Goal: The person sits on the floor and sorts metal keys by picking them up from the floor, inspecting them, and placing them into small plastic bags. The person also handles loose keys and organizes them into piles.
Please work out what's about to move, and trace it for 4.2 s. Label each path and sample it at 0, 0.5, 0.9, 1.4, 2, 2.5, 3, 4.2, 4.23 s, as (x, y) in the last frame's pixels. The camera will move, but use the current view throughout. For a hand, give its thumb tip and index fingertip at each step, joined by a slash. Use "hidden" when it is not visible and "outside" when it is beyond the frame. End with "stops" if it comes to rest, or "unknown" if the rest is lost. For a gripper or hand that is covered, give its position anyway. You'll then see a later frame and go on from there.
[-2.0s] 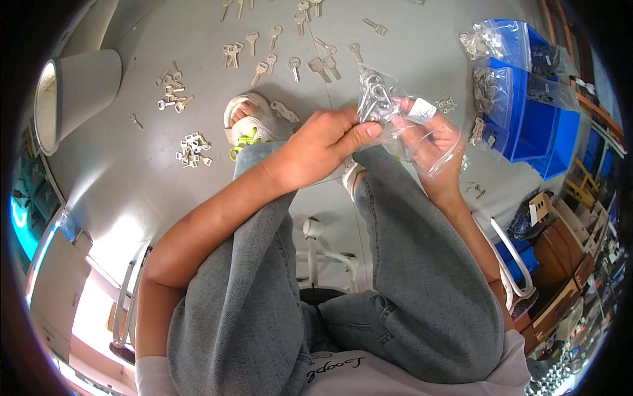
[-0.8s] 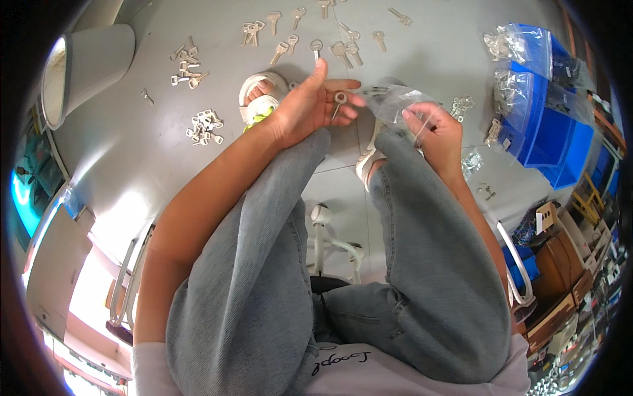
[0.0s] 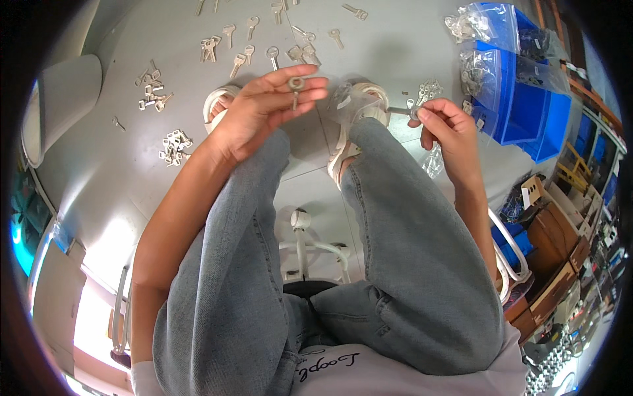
silver round-headed key: (296, 91) (353, 94) (344, 75) (354, 74) (356, 73) (354, 77) (353, 78) (384, 81) (384, 79)
silver round-headed key: (405, 111) (380, 89) (372, 78) (388, 81) (387, 77) (380, 75) (368, 78) (386, 81) (386, 79)
left hand: (297, 93)/(314, 70) (351, 75)/(379, 70) (324, 47)/(363, 42) (326, 57)/(378, 30) (329, 53)/(380, 30) (302, 31)/(381, 28) (300, 30)/(385, 27) (358, 78)/(400, 93) (361, 78)/(400, 96)
right hand: (422, 112)/(419, 112) (387, 63)/(379, 60) (387, 54)/(378, 44) (411, 50)/(397, 42) (411, 48)/(401, 39) (404, 50)/(396, 31) (389, 54)/(381, 36) (373, 116)/(384, 39) (373, 117)/(386, 39)

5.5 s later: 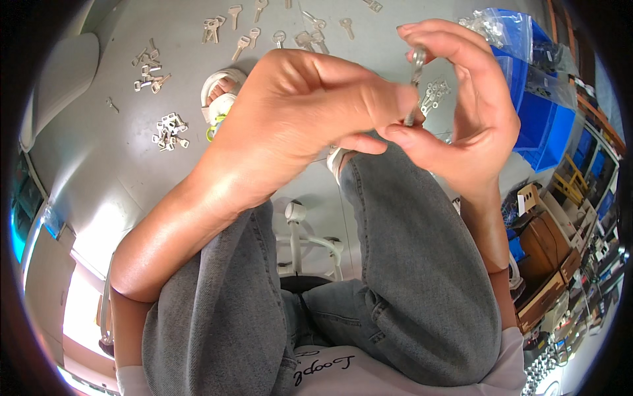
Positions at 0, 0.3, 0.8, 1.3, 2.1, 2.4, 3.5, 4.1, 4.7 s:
silver round-headed key: (415, 79) (515, 68) (511, 104) (421, 91) (405, 80) (410, 93) (416, 94) (399, 92) (382, 136)
silver round-headed key: (417, 79) (515, 68) (511, 104) (423, 91) (426, 90) (411, 93) (418, 94) (401, 92) (382, 136)
left hand: (391, 82)/(398, 111) (356, 46)/(380, 100) (376, 72)/(388, 102) (413, 127)/(420, 122) (401, 102)/(409, 114) (403, 107)/(410, 124) (398, 133)/(408, 118) (392, 127)/(389, 117) (341, 126)/(357, 117)
right hand: (397, 125)/(420, 27) (554, 118)/(485, 35) (541, 167)/(476, 49) (396, 150)/(424, 58) (405, 128)/(445, 55) (402, 126)/(423, 54) (384, 128)/(385, 46) (385, 125)/(393, 59) (378, 156)/(379, 127)

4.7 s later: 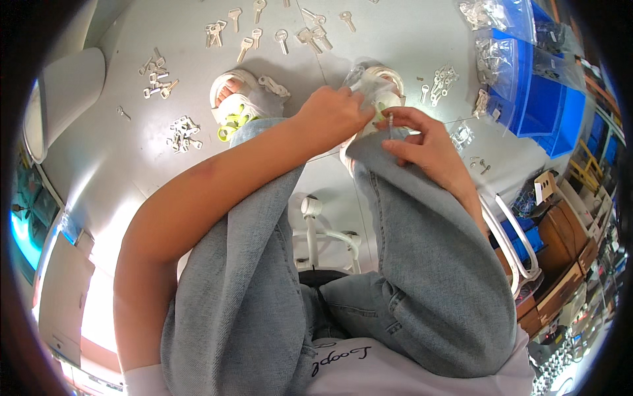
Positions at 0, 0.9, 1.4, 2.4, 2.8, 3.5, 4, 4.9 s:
labelled clear plastic bag of keys: (366, 84) (311, 75) (326, 80) (356, 110) (358, 111) (353, 99) stops
clear zip bag with blue mark: hidden hidden hidden hidden hidden (307, 102) (339, 107) (369, 99)
left hand: (350, 118)/(365, 108) (268, 125)/(278, 100) (301, 94)/(302, 90) (312, 125)/(323, 114) (272, 143)/(274, 126) (293, 115)/(291, 111) (344, 128)/(322, 120) (322, 116)/(333, 98)
right hand: (388, 146)/(387, 117) (370, 139)/(365, 113) (365, 117)/(361, 95) (376, 130)/(383, 143) (372, 163)/(379, 161) (343, 146)/(338, 140) (349, 110)/(355, 120) (403, 107)/(414, 109)

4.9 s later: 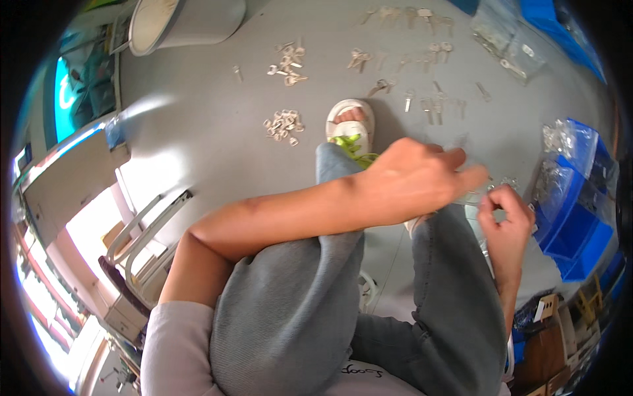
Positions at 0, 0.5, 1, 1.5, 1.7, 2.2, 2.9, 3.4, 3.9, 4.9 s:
clear zip bag with blue mark: (473, 188) (505, 210) (501, 140) (518, 181) (539, 206) (532, 188) (429, 295) hidden hidden hidden
bunch of silver keys: hidden hidden (537, 171) (478, 153) (466, 151) (403, 133) (382, 124) (381, 123) (385, 129) (497, 158)
empty clear plastic bag: (491, 241) (491, 241) (491, 241) (491, 241) (491, 241) (491, 241) (491, 241) (498, 245) (445, 291) hidden
left hand: (437, 184)/(452, 176) (502, 180)/(520, 186) (452, 70)/(481, 86) (466, 96)/(497, 123) (465, 103)/(494, 130) (423, 108)/(439, 118) (417, 118)/(432, 124) (418, 115)/(431, 121) (417, 119)/(434, 125) (534, 164)/(537, 144)
right hand: (484, 200)/(490, 205) (509, 173)/(489, 152) (543, 174)/(541, 151) (560, 211)/(553, 196) (572, 228)/(569, 213) (528, 229)/(528, 225) (422, 297)/(421, 295) (463, 232)/(477, 232) (431, 302)/(444, 299) (523, 143)/(514, 129)

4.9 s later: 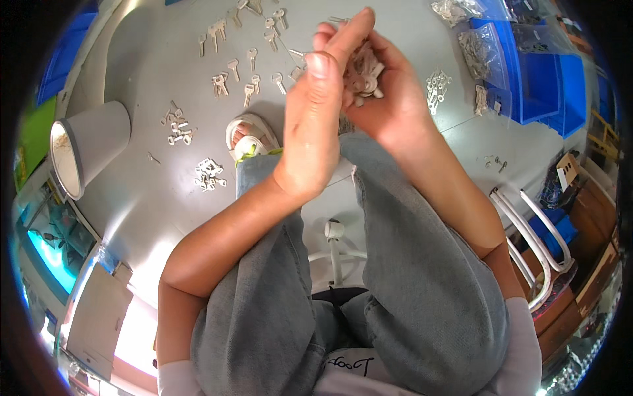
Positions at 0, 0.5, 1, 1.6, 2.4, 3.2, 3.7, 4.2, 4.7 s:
labelled clear plastic bag of keys: (345, 125) (363, 122) (348, 131) (340, 123) (341, 126) (321, 127) (315, 129) (328, 131) (364, 119)
bunch of silver keys: (362, 73) (388, 180) (384, 175) (366, 155) hidden hidden hidden hidden hidden
left hand: (320, 54)/(358, 24) (366, 144)/(371, 116) (349, 127)/(355, 118) (340, 132)/(346, 116) (335, 127)/(342, 109) (309, 131)/(312, 126) (295, 136)/(297, 134) (307, 127)/(317, 118) (319, 137)/(326, 114)
right hand: (379, 35)/(349, 31) (375, 163)/(372, 178) (370, 151)/(359, 167) (354, 139)/(345, 134) (357, 141)/(351, 134) (334, 146)/(337, 129) (338, 144)/(337, 136) (343, 150)/(348, 148) (392, 126)/(392, 131)

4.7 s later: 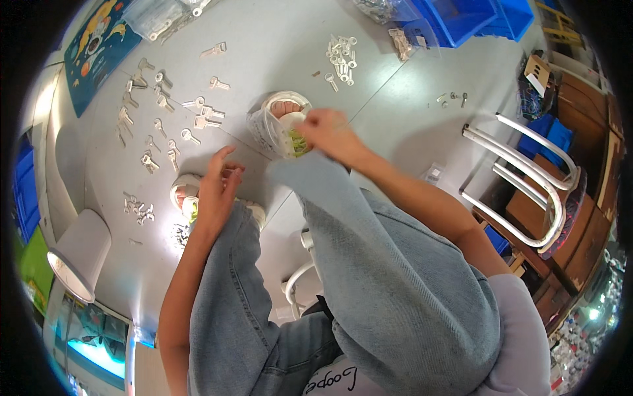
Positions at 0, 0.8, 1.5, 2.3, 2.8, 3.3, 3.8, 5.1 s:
labelled clear plastic bag of keys: (271, 133) (267, 130) (267, 130) (267, 130) (267, 130) (261, 127) stops
silver round-headed key: hidden hidden (241, 142) (205, 142) (196, 137) (195, 147) (211, 159) (216, 157)
left hand: (237, 172)/(234, 148) (223, 187)/(220, 168) (231, 156)/(229, 140) (210, 165)/(215, 150) (204, 164)/(201, 147) (197, 162)/(203, 147) (217, 172)/(221, 163) (220, 173)/(225, 165)
right hand: (304, 123)/(311, 127) (354, 65)/(362, 65) (247, 127)/(245, 136) (221, 124)/(223, 128) (293, 147)/(288, 138) (288, 151)/(277, 141) (270, 139)/(270, 137) (265, 126)/(266, 120)

